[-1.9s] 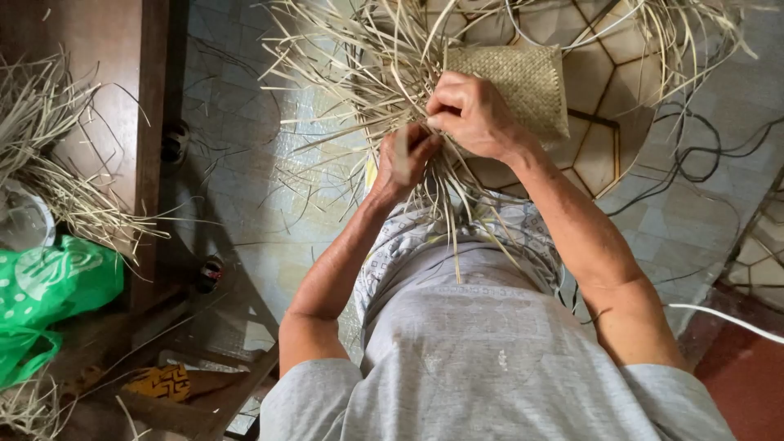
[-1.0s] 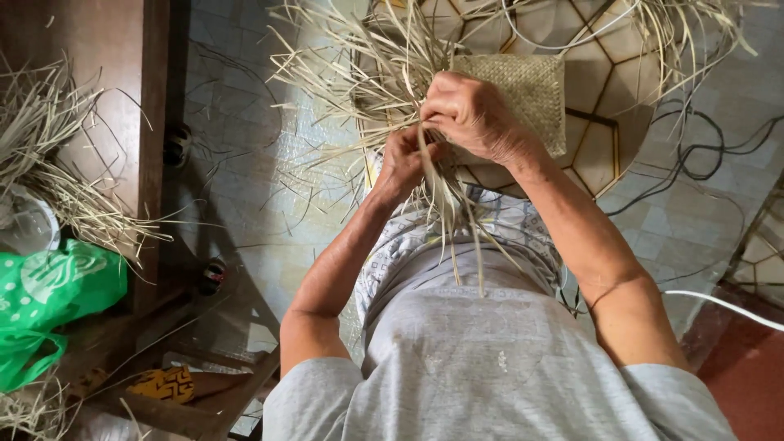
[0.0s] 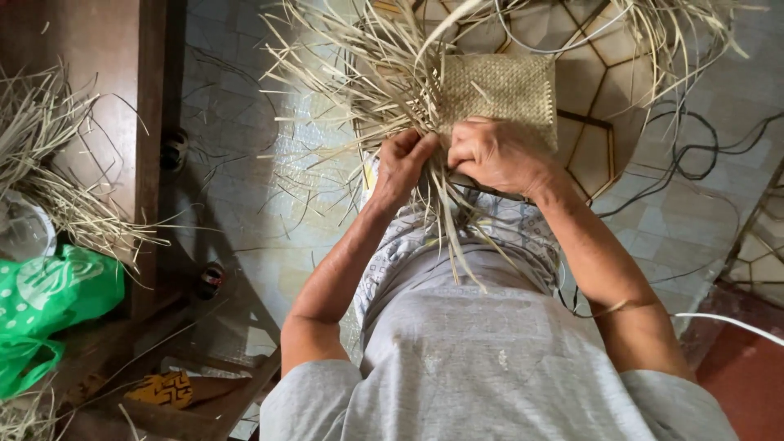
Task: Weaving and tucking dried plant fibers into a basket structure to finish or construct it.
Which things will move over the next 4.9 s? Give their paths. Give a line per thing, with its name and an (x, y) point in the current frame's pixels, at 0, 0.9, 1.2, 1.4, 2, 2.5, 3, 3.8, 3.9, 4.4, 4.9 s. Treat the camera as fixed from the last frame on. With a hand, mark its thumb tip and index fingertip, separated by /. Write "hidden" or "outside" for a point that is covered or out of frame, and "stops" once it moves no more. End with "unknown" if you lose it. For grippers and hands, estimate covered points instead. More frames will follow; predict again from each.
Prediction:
woven straw basket with loose fiber ends: (485, 105) (490, 100) (490, 100) (489, 100) (485, 95) (487, 100) (487, 101) (480, 101) (483, 99) (535, 126) (527, 120)
left hand: (439, 139)/(437, 147) (447, 132)/(436, 133) (443, 135)/(436, 135) (436, 136)/(427, 142) (441, 139)/(433, 145) (443, 142)/(433, 154) (429, 151)/(428, 151) (434, 163)/(439, 159) (436, 162)/(441, 155) (471, 159)/(476, 160) (469, 157)/(470, 148)
right hand: (459, 167)/(461, 171) (448, 137)/(438, 126) (446, 135)/(446, 130) (432, 156)/(442, 153) (443, 133)/(446, 131) (395, 273)/(393, 271) (465, 135)/(465, 132) (488, 78)/(510, 66) (506, 52)/(534, 20) (588, 100)/(607, 83) (484, 158)/(476, 140)

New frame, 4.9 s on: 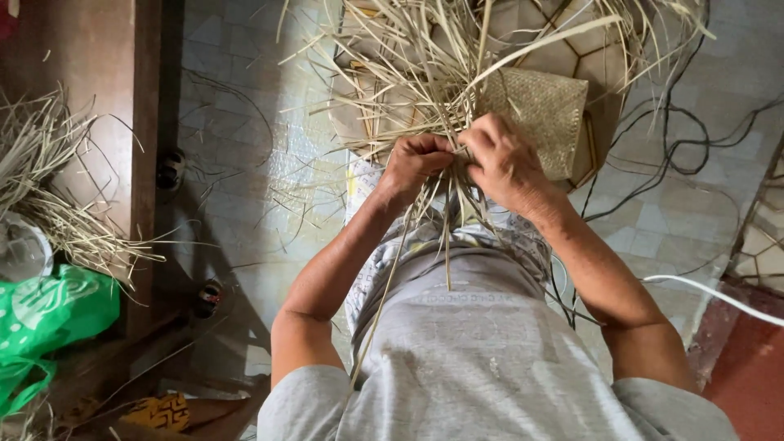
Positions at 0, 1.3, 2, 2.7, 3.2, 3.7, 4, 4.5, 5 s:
left hand: (457, 158)/(458, 149) (453, 151)/(443, 135) (447, 150)/(451, 147) (458, 151)/(455, 146) (449, 153)/(449, 148) (449, 152)/(446, 154) (448, 153)/(443, 161) stops
right hand: (473, 159)/(464, 142) (443, 136)/(441, 134) (442, 144)/(448, 142) (439, 120)/(445, 123) (440, 138)/(442, 134) (455, 170)/(465, 152) (466, 168)/(467, 146) (458, 151)/(453, 146) (470, 159)/(466, 140)

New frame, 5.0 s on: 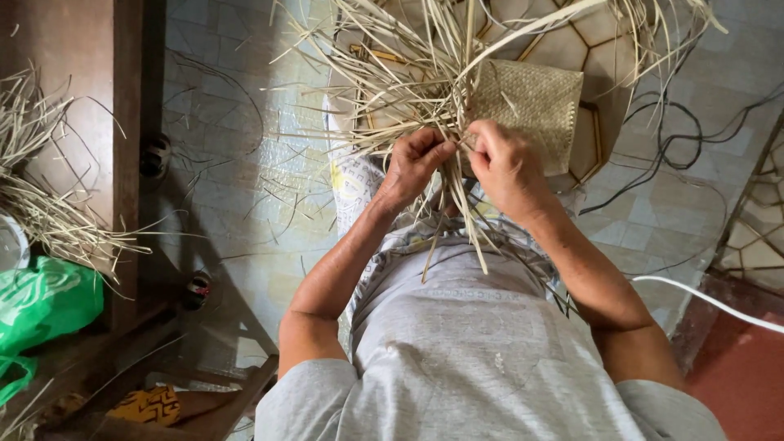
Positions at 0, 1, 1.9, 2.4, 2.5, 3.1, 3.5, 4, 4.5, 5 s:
woven straw basket with loose fiber ends: (511, 116) (512, 114) (513, 111) (506, 106) (504, 104) (496, 104) (497, 103) (498, 103) (498, 101) (504, 96)
left hand: (453, 146)/(449, 154) (457, 155)/(454, 158) (468, 151)/(456, 160) (454, 143)/(454, 143) (451, 144)/(451, 137) (442, 131)/(444, 137) (451, 136)/(442, 136) (450, 139)/(440, 139) (455, 134)/(446, 133) (463, 141)/(454, 125)
right hand: (475, 152)/(473, 133) (445, 132)/(452, 128) (446, 121)/(455, 123) (452, 134)/(450, 126) (445, 143)/(446, 129) (463, 154)/(468, 152) (468, 155)/(462, 153) (441, 102)/(455, 106) (454, 133)/(445, 122) (466, 129)/(459, 124)

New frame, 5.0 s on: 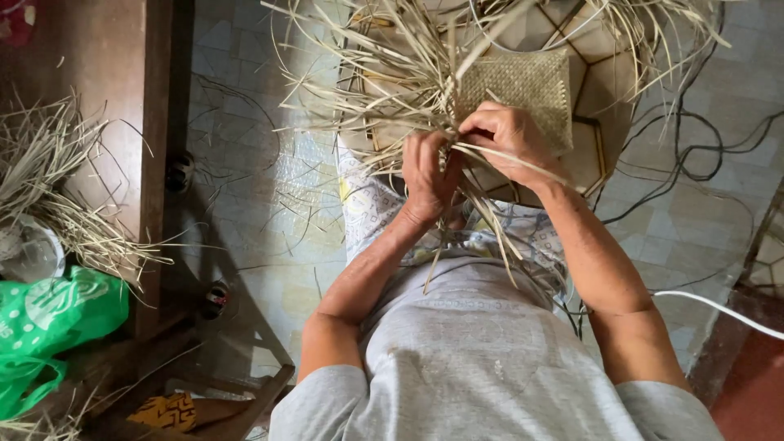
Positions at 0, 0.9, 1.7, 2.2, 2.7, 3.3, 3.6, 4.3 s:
woven straw basket with loose fiber ends: (500, 105) (500, 103) (494, 104) (494, 110) (491, 110) (488, 116) stops
left hand: (462, 149)/(452, 134) (451, 153)/(448, 154) (451, 160)/(451, 162) (436, 156)/(442, 155) (439, 157)/(441, 156) (439, 156)/(440, 162) (435, 154)/(442, 155) (441, 148)/(442, 154)
right hand: (464, 138)/(457, 133) (462, 158)/(469, 165) (439, 151)/(447, 143) (434, 143)/(441, 144) (449, 150)/(447, 153) (456, 157)/(446, 143) (438, 151)/(437, 145) (460, 159)/(451, 149)

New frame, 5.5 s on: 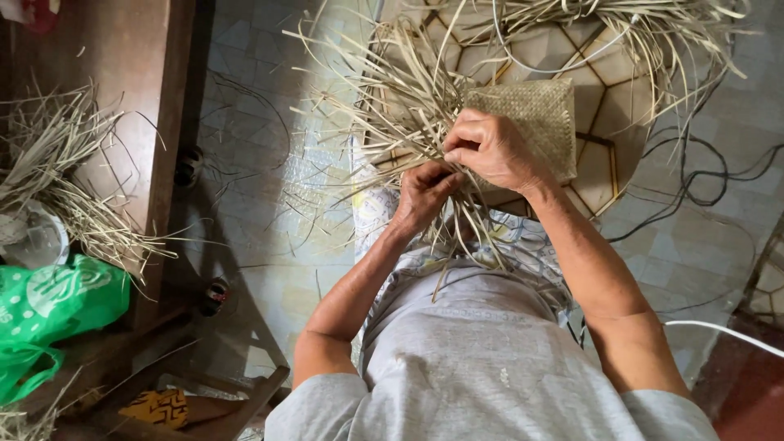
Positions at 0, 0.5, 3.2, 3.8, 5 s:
left hand: (465, 179)/(461, 181) (462, 169)/(458, 178) (448, 167)/(450, 176) stops
right hand: (444, 161)/(446, 152) (467, 169)/(476, 173) (493, 9)/(496, 11) (509, 20)/(514, 18) outside

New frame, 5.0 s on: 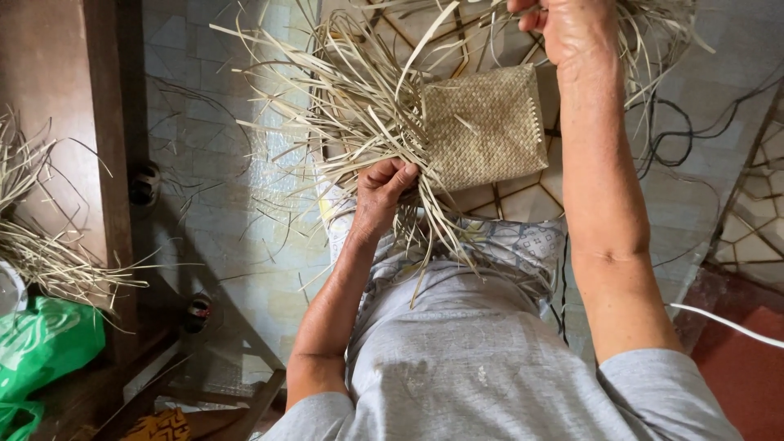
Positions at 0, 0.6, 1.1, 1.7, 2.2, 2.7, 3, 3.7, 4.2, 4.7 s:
single dried fiber strand: hidden hidden (404, 203) (489, 136) (533, 120) (419, 188) (421, 179) (439, 156) (402, 189) (406, 185)
left hand: (410, 169)/(412, 180) (411, 167)/(412, 178) (428, 206)/(406, 151) (402, 213)/(409, 216) (396, 214)/(400, 214) (414, 186)/(412, 184) (419, 178)/(416, 180) (365, 238)/(366, 241) (385, 206)/(388, 213) (391, 200)/(393, 205)

